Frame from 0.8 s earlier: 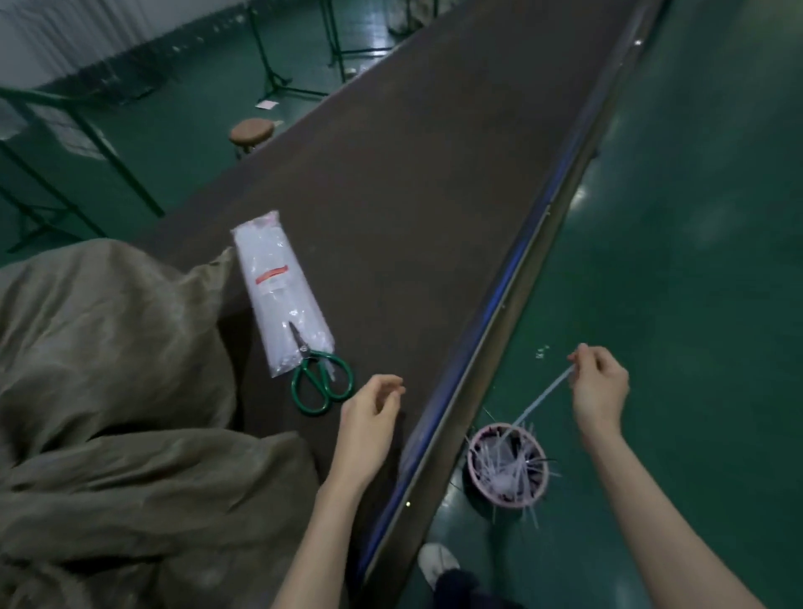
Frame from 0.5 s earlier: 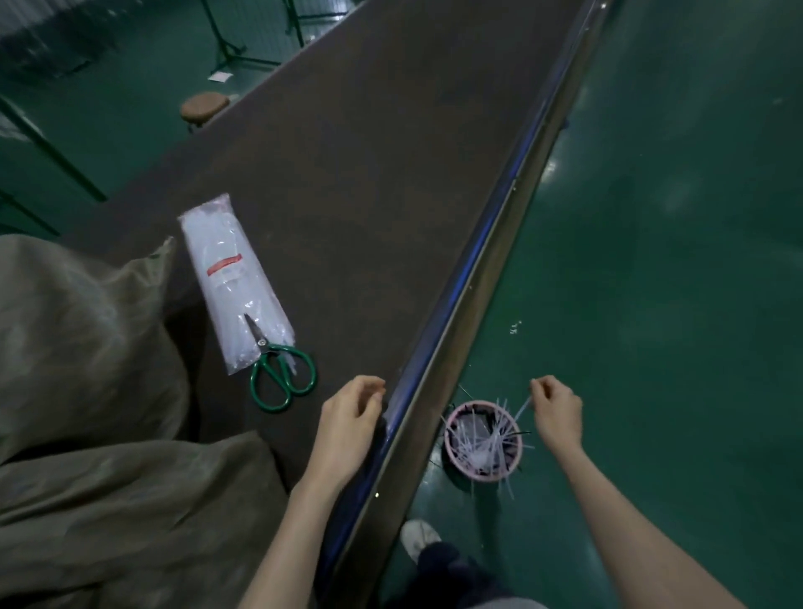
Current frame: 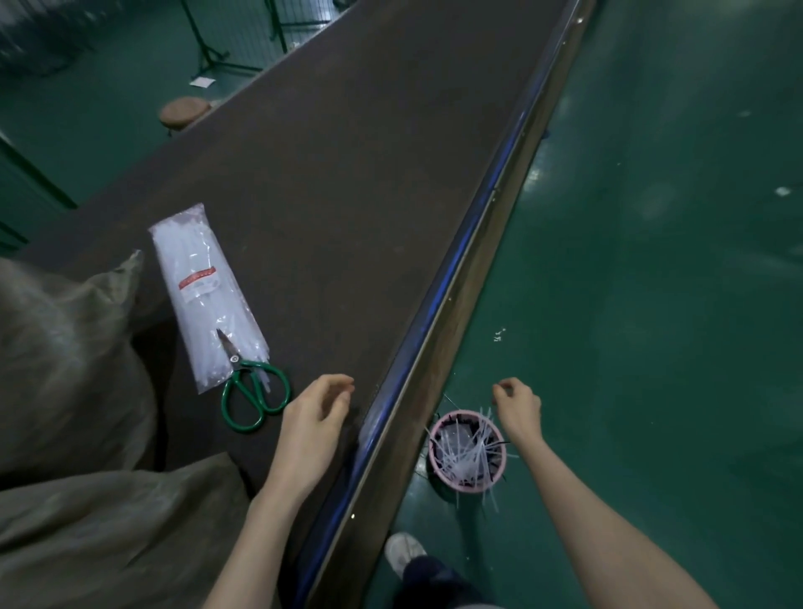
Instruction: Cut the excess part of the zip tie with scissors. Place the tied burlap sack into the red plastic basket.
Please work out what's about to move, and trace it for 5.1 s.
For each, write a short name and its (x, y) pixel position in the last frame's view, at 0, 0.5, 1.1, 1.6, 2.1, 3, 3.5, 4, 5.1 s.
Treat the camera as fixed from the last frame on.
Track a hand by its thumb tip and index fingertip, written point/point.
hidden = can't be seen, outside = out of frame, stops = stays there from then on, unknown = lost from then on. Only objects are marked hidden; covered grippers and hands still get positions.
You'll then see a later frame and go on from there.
tied olive-green burlap sack: (69, 446) (69, 446) (69, 446) outside outside outside outside hidden hidden
left hand: (344, 395)/(354, 383) (253, 394)/(260, 376) outside outside outside outside unknown
right hand: (497, 387)/(495, 388) (388, 347)/(384, 341) (30, 442)/(29, 405) outside outside/(3, 356) outside outside outside unknown

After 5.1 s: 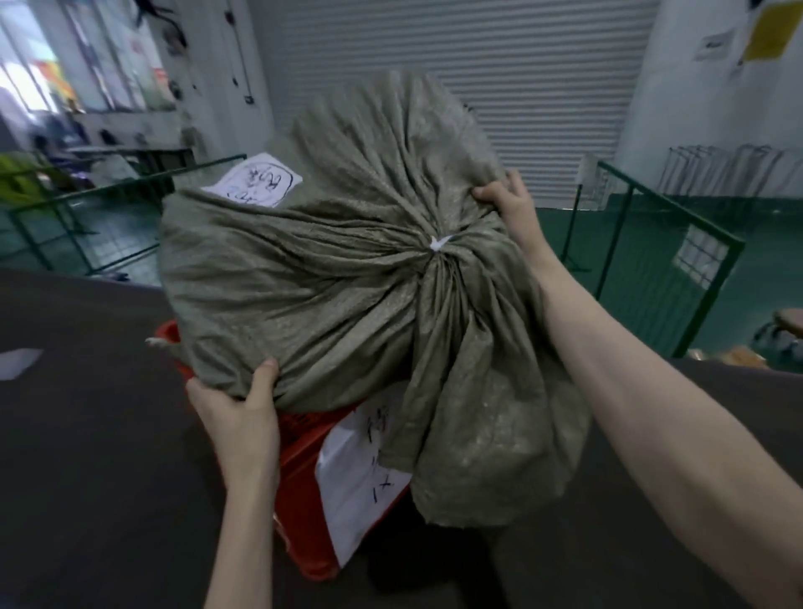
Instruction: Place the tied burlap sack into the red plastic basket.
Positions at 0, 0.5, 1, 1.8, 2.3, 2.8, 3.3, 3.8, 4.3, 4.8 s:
tied olive-green burlap sack: (395, 276) (379, 302) (380, 301) (405, 350) (409, 356) (395, 360) (391, 344) (368, 348) (357, 345) (359, 357)
left hand: (269, 354)/(219, 349) (298, 351)/(243, 362) (309, 337)/(256, 357) (337, 406)/(315, 422) (406, 389)/(398, 339) (476, 400)/(482, 334) (436, 312)/(450, 343) (376, 352)/(359, 342) (305, 360)/(332, 366) (346, 417)/(350, 435)

